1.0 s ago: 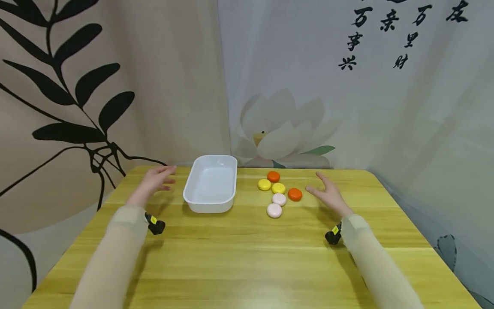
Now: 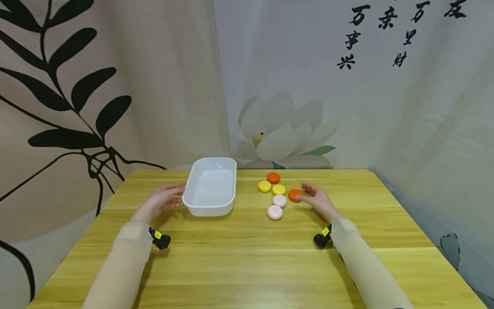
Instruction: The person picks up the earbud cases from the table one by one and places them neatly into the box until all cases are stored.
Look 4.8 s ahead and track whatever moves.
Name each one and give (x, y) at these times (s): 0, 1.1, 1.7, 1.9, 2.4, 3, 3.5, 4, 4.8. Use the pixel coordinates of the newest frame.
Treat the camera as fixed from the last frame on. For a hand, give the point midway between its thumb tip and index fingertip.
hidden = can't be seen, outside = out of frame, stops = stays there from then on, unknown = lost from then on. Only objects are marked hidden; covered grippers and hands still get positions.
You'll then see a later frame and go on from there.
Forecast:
orange round earbud case: (295, 196) (296, 195) (296, 195) (296, 195) (298, 196) (297, 196) (299, 195) (301, 190) (300, 180)

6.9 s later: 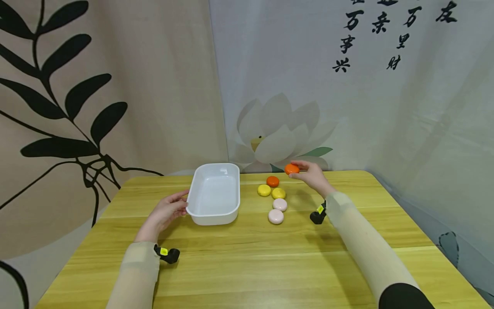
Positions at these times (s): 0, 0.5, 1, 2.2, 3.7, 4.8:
orange round earbud case: (292, 169) (289, 167) (285, 165) (272, 168) (258, 170) (245, 175)
right hand: (285, 168) (282, 166) (278, 164) (265, 167) (251, 169) (239, 174)

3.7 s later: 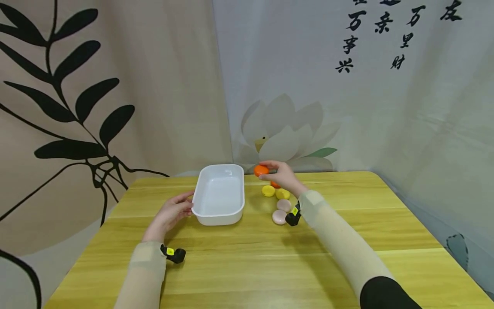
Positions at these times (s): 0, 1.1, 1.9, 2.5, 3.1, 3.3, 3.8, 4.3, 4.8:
orange round earbud case: (262, 171) (249, 175) (238, 187) (234, 196) (234, 208) stops
right hand: (255, 170) (242, 175) (232, 188) (226, 197) (225, 200) (225, 199) (238, 189) (261, 190) (274, 198)

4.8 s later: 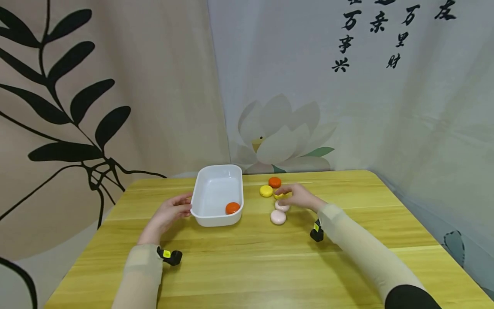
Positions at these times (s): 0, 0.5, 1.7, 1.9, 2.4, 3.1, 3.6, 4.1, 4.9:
pink round earbud case: (282, 205) (281, 205) (282, 205) (282, 203) (283, 198) (280, 191) (281, 185) (278, 179) (275, 170)
right hand: (272, 198) (275, 204) (274, 205) (274, 204) (275, 199) (273, 191) (273, 186) (270, 180) (267, 171)

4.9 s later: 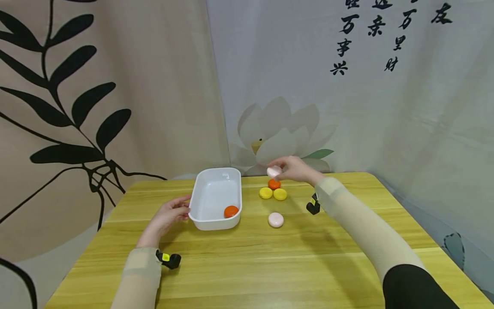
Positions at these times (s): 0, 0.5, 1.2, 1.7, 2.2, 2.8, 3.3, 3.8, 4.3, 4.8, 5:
pink round earbud case: (274, 172) (271, 168) (265, 165) (260, 163) (254, 163) (249, 163) (242, 165) (236, 168) (232, 173) (230, 178) (229, 181)
right hand: (266, 173) (264, 170) (258, 166) (254, 165) (249, 164) (243, 165) (237, 167) (231, 169) (226, 173) (224, 179) (223, 182)

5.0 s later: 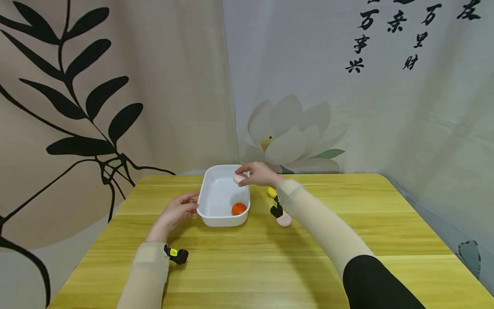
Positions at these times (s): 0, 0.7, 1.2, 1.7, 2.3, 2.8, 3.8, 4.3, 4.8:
pink round earbud case: (241, 179) (241, 187) (241, 190) (235, 192) stops
right hand: (232, 180) (232, 187) (232, 192) (235, 191) (251, 176) (268, 187) (276, 218) stops

